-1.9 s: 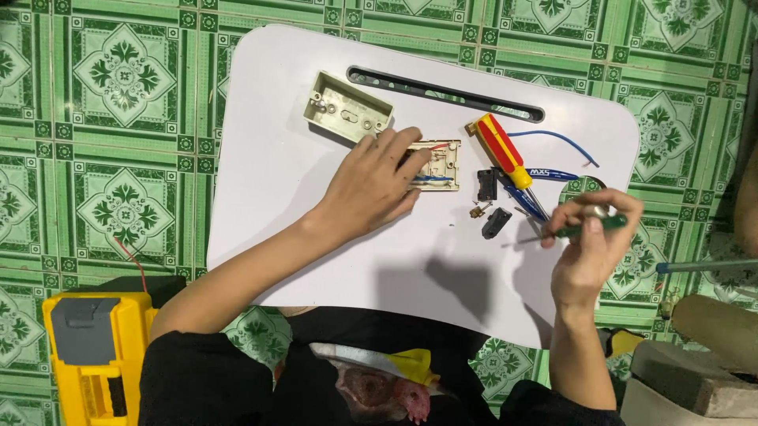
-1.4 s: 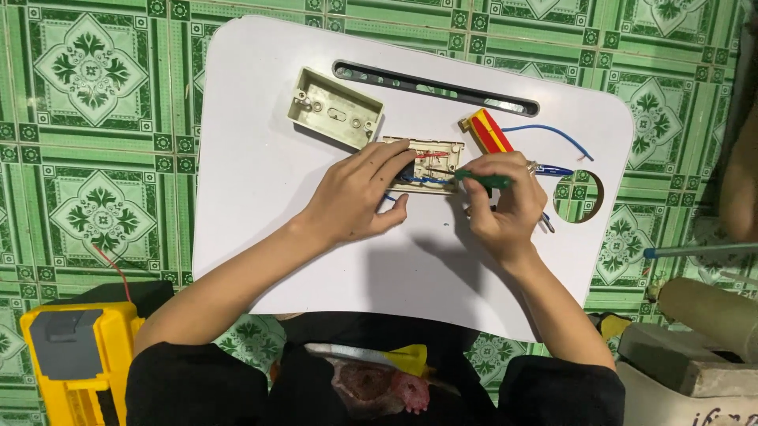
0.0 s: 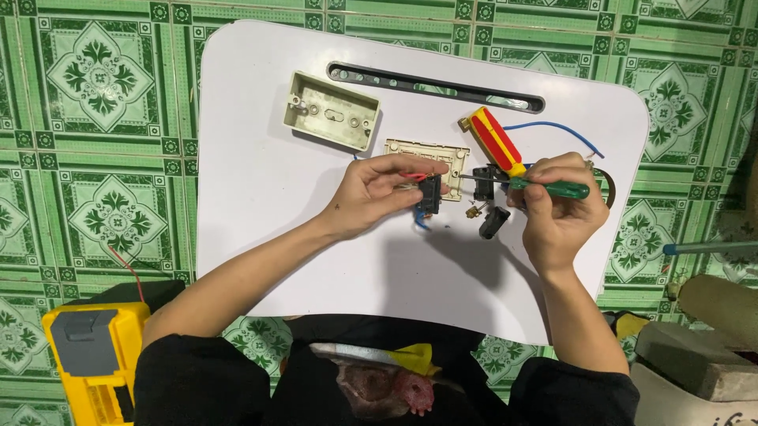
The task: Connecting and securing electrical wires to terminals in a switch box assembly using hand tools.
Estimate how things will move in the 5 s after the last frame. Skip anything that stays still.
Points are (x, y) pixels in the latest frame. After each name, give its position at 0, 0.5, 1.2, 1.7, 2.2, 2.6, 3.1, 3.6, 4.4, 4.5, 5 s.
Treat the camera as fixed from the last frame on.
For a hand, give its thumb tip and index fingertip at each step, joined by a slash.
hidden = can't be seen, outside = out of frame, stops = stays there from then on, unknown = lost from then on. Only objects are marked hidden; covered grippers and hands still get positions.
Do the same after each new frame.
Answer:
small green screwdriver: (527, 183) (502, 207) (492, 206) (492, 199) (489, 199) (490, 200) (492, 202) (493, 207) (491, 207) (492, 204) (493, 200)
black switch module: (430, 193) (428, 211) (427, 206) (426, 202) (426, 198) (427, 199) (428, 201) (432, 203) (429, 197) stops
short red wire: (416, 178) (422, 205) (429, 192) (435, 196) (434, 197) (436, 199) (442, 208) (440, 206) stops
short blue wire: (420, 220) (435, 250) (423, 241) (428, 236) (426, 234) (427, 234) (430, 235) (429, 239) (426, 234) (425, 231) (429, 228)
left hand: (426, 196)/(437, 166) (422, 214)/(423, 183) (419, 199)/(429, 182) (424, 195)/(432, 178) (424, 193)/(432, 176) (425, 196)/(433, 178) (427, 201)/(434, 187) (429, 199)/(437, 185) (427, 193)/(436, 178) stops
right hand: (533, 181)/(536, 180) (509, 213)/(529, 204) (488, 206)/(507, 206) (504, 200)/(505, 198) (506, 200)/(498, 192) (503, 197)/(498, 188) (505, 194)/(515, 162) (500, 203)/(545, 154) (499, 198)/(513, 171) (490, 201)/(510, 170) (487, 195)/(504, 168)

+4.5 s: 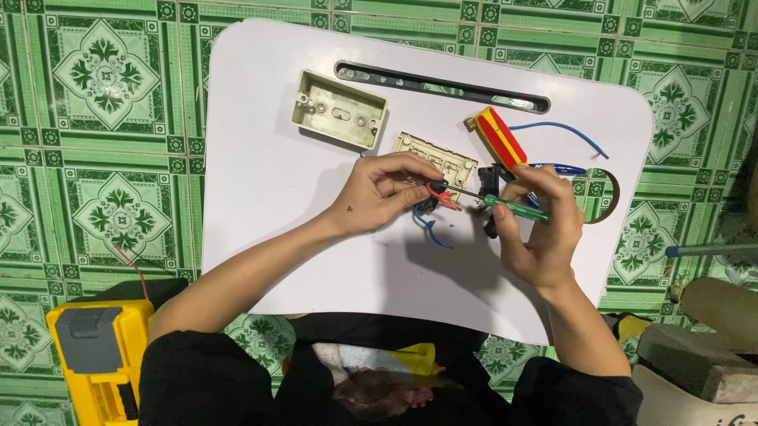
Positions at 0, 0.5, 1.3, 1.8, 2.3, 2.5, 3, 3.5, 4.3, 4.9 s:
small green screwdriver: (496, 202) (498, 199) (492, 199) (490, 198) (494, 190) (498, 189) (458, 222) (484, 241) (516, 180) (493, 209)
black switch module: (432, 195) (432, 193) (429, 192) (429, 191) (432, 186) (432, 185) (432, 186) (432, 184) (431, 175) (426, 180)
short red wire: (443, 198) (446, 200) (438, 201) (435, 201) (441, 197) (448, 196) (440, 196) (455, 212) (467, 209) (467, 209)
short blue wire: (429, 230) (434, 227) (432, 224) (431, 223) (441, 217) (448, 213) (438, 210) (435, 211) (447, 211) (432, 221)
left hand: (431, 189)/(441, 173) (432, 187)/(444, 174) (432, 186)/(441, 172) (430, 187)/(443, 172) (431, 185)/(441, 166) (434, 191)/(441, 166) (436, 195)/(442, 171) (432, 186)/(440, 164) (434, 187)/(437, 151) (424, 183)/(435, 155)
right hand: (494, 199)/(515, 168) (491, 194)/(509, 166) (498, 196)/(498, 169) (496, 192)/(505, 166) (497, 197)/(507, 191) (494, 191)/(504, 174) (460, 202)/(456, 197) (471, 208)/(466, 207) (518, 181)/(518, 171) (492, 211)/(502, 208)

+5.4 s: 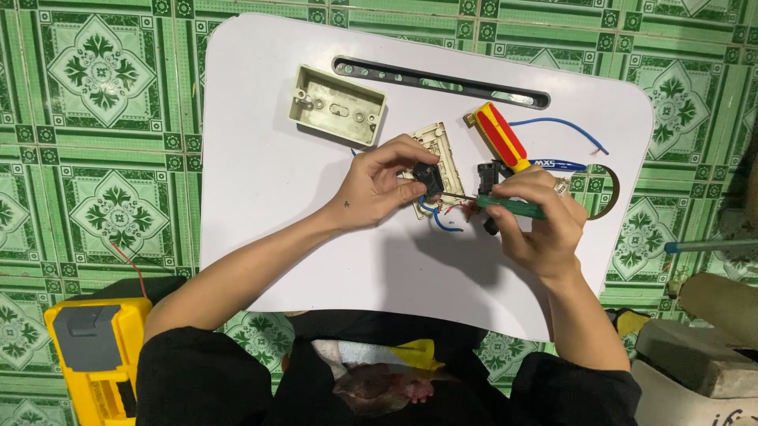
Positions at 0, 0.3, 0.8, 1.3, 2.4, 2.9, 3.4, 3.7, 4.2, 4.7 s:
small green screwdriver: (489, 202) (485, 206) (484, 205) (484, 207) (486, 206) (486, 204) (495, 201) (504, 192) (487, 206) (482, 234)
short blue wire: (437, 219) (439, 218) (438, 218) (438, 217) (439, 219) (439, 219) (445, 216) (458, 202) (460, 196) (464, 198)
left hand: (430, 183)/(439, 153) (429, 182)/(438, 156) (430, 180)/(438, 154) (430, 180)/(436, 152) (430, 183)/(439, 157) (430, 183)/(437, 157) (430, 186)/(434, 152) (434, 191)/(437, 153) (435, 194)/(437, 177) (437, 196)/(439, 180)
right hand: (490, 198)/(496, 190) (483, 202)/(487, 198) (489, 198)/(480, 190) (487, 209)/(518, 173) (493, 203)/(500, 181) (485, 208)/(488, 182) (501, 202)/(532, 162) (502, 204)/(522, 199) (493, 215)/(491, 178) (464, 200)/(463, 202)

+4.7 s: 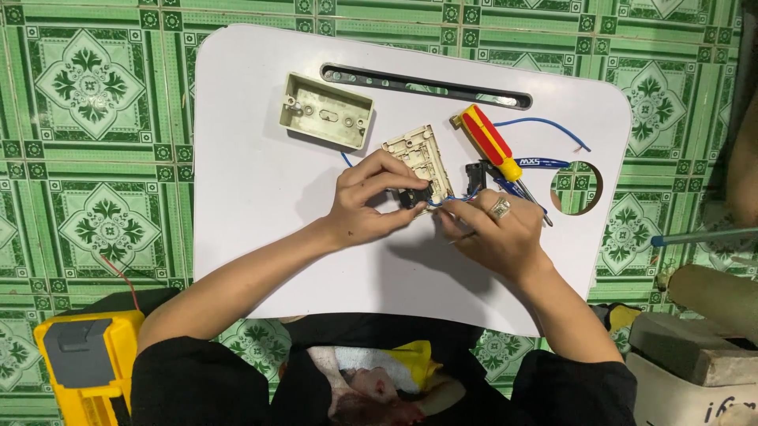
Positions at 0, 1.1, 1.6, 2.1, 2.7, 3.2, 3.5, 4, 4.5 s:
small green screwdriver: (469, 235) (446, 240) (444, 256) (458, 244) (489, 229) (508, 223) (488, 174) (458, 190) (452, 194)
short blue wire: (450, 201) hidden hidden (464, 197) (465, 197) (445, 208) (438, 217) (442, 208) (434, 211)
right hand: (450, 203)/(449, 204) (451, 215)/(441, 206) (443, 216)/(442, 208) (463, 204)/(449, 204) (444, 205)/(447, 206) (466, 218)/(489, 210) (498, 179)/(490, 173) (464, 185)/(460, 182) (464, 192)/(462, 195)

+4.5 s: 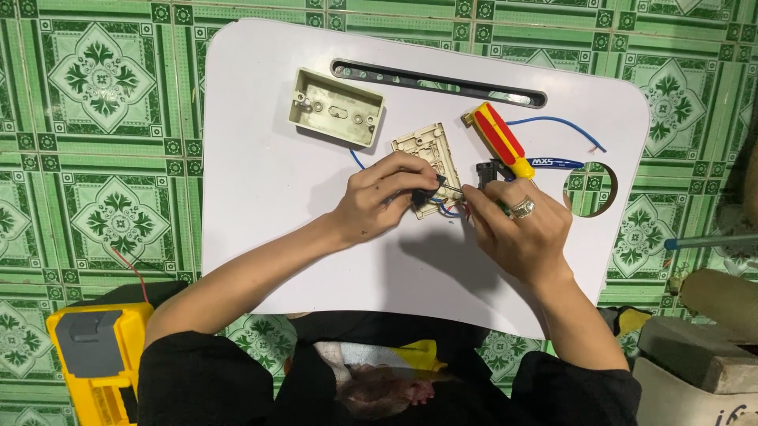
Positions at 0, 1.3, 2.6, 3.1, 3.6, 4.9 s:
cream switch faceplate: (428, 169) (428, 169) (427, 173) (428, 182) stops
black switch module: (426, 192) (427, 178) (481, 186) (481, 190) (500, 180) (450, 213)
short blue wire: (443, 208) (464, 190) stops
left hand: (423, 189)/(436, 185) (432, 189)/(427, 156) (430, 214)/(443, 161) (429, 231)/(443, 158) (427, 229)/(446, 144) (420, 180)/(410, 163)
right hand: (474, 189)/(472, 192) (466, 188)/(477, 181) (497, 183)/(486, 191) (493, 198)/(488, 201) (513, 177)/(514, 174) (459, 213)/(463, 209)

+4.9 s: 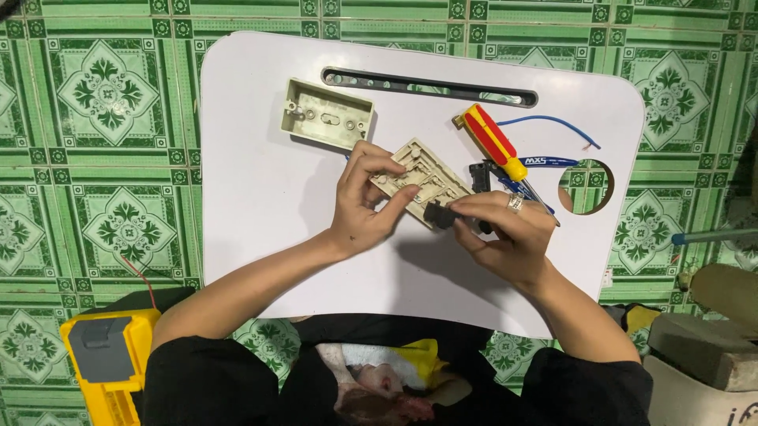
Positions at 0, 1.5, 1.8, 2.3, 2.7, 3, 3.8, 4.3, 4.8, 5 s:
cream switch faceplate: (422, 185) (419, 183) (420, 176) (424, 157) (416, 165) (415, 166) (414, 162) (413, 173) stops
black switch module: (439, 215) (464, 197) (463, 202) (458, 196) (434, 224) (421, 216) (412, 220) stops
red and yellow screwdriver: (503, 156) (503, 156) (503, 156) (503, 156) (503, 156) (503, 156) (503, 156) (505, 168) (517, 136) (509, 137)
left hand: (411, 183)/(401, 166) (413, 205)/(438, 192) (411, 198)/(432, 184) (422, 187)/(393, 126) (415, 187)/(395, 139) (414, 184)/(409, 153) (406, 176)/(400, 155) (404, 181)/(402, 163) stops
right hand: (451, 215)/(454, 211) (477, 194)/(481, 192) (477, 196)/(481, 195) (472, 193)/(478, 186) (450, 218)/(447, 210) (440, 222)/(430, 202) (487, 241)/(479, 221) (525, 204)/(530, 194) (567, 133)/(566, 137) (553, 137)/(552, 136)

